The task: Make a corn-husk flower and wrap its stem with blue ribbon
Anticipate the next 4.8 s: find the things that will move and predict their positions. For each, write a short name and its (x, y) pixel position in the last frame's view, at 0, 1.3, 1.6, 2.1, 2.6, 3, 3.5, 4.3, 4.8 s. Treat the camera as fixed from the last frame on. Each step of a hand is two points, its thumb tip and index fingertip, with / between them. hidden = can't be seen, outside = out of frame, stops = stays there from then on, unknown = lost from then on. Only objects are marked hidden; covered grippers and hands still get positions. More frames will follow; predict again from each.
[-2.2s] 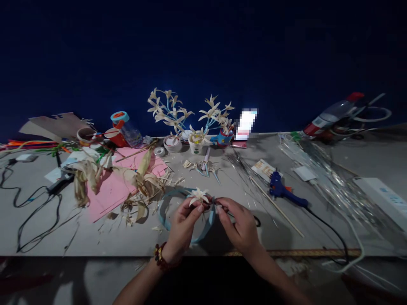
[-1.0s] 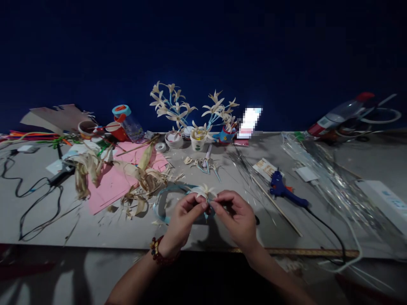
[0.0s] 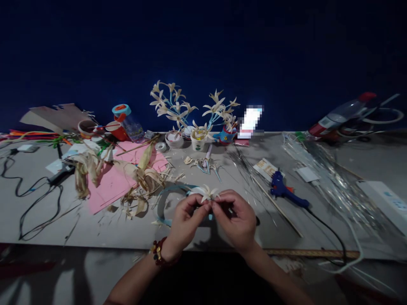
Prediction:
right hand: (215, 202)/(215, 203) (214, 204)/(218, 198) (213, 205)/(217, 198) (217, 205)/(217, 200) (227, 199)/(222, 200) (222, 200)/(222, 200) (214, 202)/(215, 202) stops

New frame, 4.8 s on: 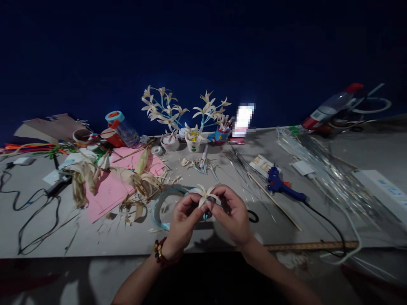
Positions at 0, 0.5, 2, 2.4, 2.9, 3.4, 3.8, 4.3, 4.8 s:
corn-husk flower: (206, 195) (206, 195) (205, 196) (206, 197) (207, 192) (207, 191) (207, 192) (212, 187) (213, 188)
left hand: (206, 204)/(204, 207) (205, 205)/(204, 205) (204, 201)/(200, 201) (205, 202)/(201, 199) (206, 197)/(204, 194) (206, 198)/(206, 194) (206, 198)/(205, 196) (205, 197)/(205, 193) (196, 191)/(200, 201)
right hand: (209, 202)/(211, 202) (210, 201)/(212, 201) (210, 202)/(211, 202) (210, 202)/(211, 199) (211, 198)/(213, 194) (212, 198)/(214, 197) (210, 199)/(211, 197) (213, 194)/(218, 193) (213, 195)/(218, 193)

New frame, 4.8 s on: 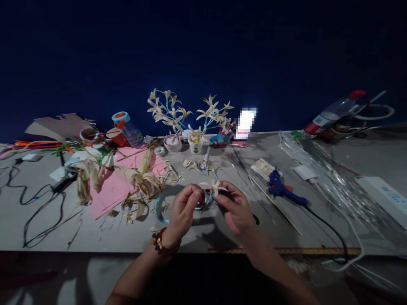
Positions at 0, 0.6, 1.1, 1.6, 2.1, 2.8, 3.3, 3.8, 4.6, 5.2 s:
corn-husk flower: (214, 188) (214, 188) (213, 189) (211, 191) (217, 188) (225, 185) (225, 186) (225, 185) (224, 186) (221, 187)
light blue ribbon: (158, 208) (158, 207) (157, 207) (157, 207) (159, 207) (179, 215) (177, 213) (187, 210) (196, 211) (195, 199)
left hand: (198, 190)/(202, 200) (199, 195)/(203, 190) (203, 196)/(205, 193) (200, 196)/(203, 204) (187, 192)/(189, 202) (118, 228)/(117, 230) (154, 228)/(152, 240) (175, 209)/(174, 216) (184, 205)/(182, 214) (181, 196)/(181, 198)
right hand: (214, 195)/(219, 193) (214, 195)/(218, 193) (213, 197)/(217, 195) (212, 197)/(216, 196) (217, 194)/(221, 193) (224, 190)/(229, 189) (224, 191)/(229, 190) (224, 190)/(229, 190) (224, 191)/(228, 190) (221, 193)/(226, 192)

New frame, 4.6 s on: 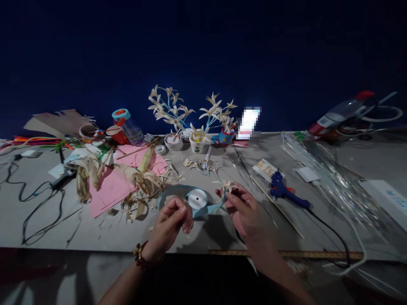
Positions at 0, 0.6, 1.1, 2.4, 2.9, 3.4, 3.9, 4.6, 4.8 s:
corn-husk flower: (226, 187) (224, 189) (221, 190) (216, 192) (216, 191) (214, 191) (214, 194) (218, 193) (216, 190)
light blue ribbon: (197, 213) (196, 200) (169, 208) (162, 207) (163, 207) (162, 206) stops
left hand: (185, 207)/(182, 215) (182, 196)/(182, 199) (212, 202)/(215, 202) (214, 203)/(212, 205) (213, 201)/(212, 199) (212, 199)/(210, 202) (214, 204)/(211, 204) (210, 199)/(211, 199) (210, 198)/(212, 199)
right hand: (226, 193)/(230, 192) (223, 195)/(228, 193) (220, 197)/(225, 196) (217, 199)/(220, 199) (219, 197)/(222, 199) (219, 198)/(221, 199) (217, 200)/(220, 202) (218, 199)/(219, 197) (217, 197)/(218, 193)

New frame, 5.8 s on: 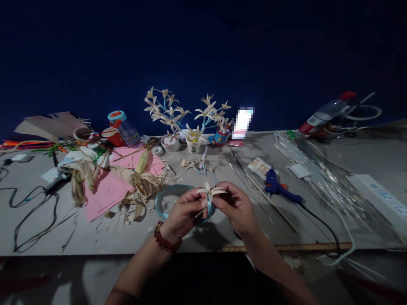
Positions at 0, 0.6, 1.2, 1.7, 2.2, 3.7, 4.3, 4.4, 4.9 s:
corn-husk flower: (209, 192) (213, 195) (216, 196) (219, 196) (214, 195) (204, 192) (206, 193) (206, 194) (203, 191)
light blue ribbon: (158, 207) (159, 205) (160, 205) (161, 207) (159, 206) (158, 210) (160, 208) (160, 208) (196, 220)
left hand: (209, 201)/(207, 203) (209, 203)/(206, 211) (213, 202)/(213, 204) (212, 201)/(211, 200) (210, 199)/(209, 197) (203, 194)/(201, 192) (206, 196)/(202, 191) (205, 196)/(202, 192) (203, 193)/(201, 191)

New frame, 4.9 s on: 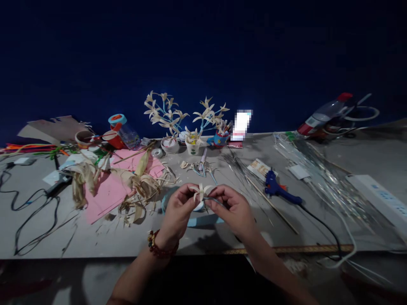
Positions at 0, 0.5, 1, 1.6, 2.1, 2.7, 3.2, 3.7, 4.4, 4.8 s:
light blue ribbon: (195, 221) (195, 221) (198, 226) (198, 233) (199, 230) (198, 228) (199, 230) (199, 229) (198, 227) (196, 227)
left hand: (202, 194)/(199, 193) (204, 197)/(201, 194) (203, 200)/(202, 196) (205, 204)/(202, 200) (204, 204)/(201, 199) (202, 202)/(198, 202) (202, 202)/(199, 198) (202, 202)/(199, 197) (202, 199)/(200, 197) (200, 199)/(199, 196)
right hand: (207, 201)/(210, 199) (207, 200)/(207, 202) (206, 201)/(207, 205) (207, 201)/(213, 210) (207, 204)/(209, 208) (204, 202)/(206, 205) (204, 201)/(206, 205) (203, 203)/(209, 206) (205, 201)/(204, 205) (204, 201)/(205, 202)

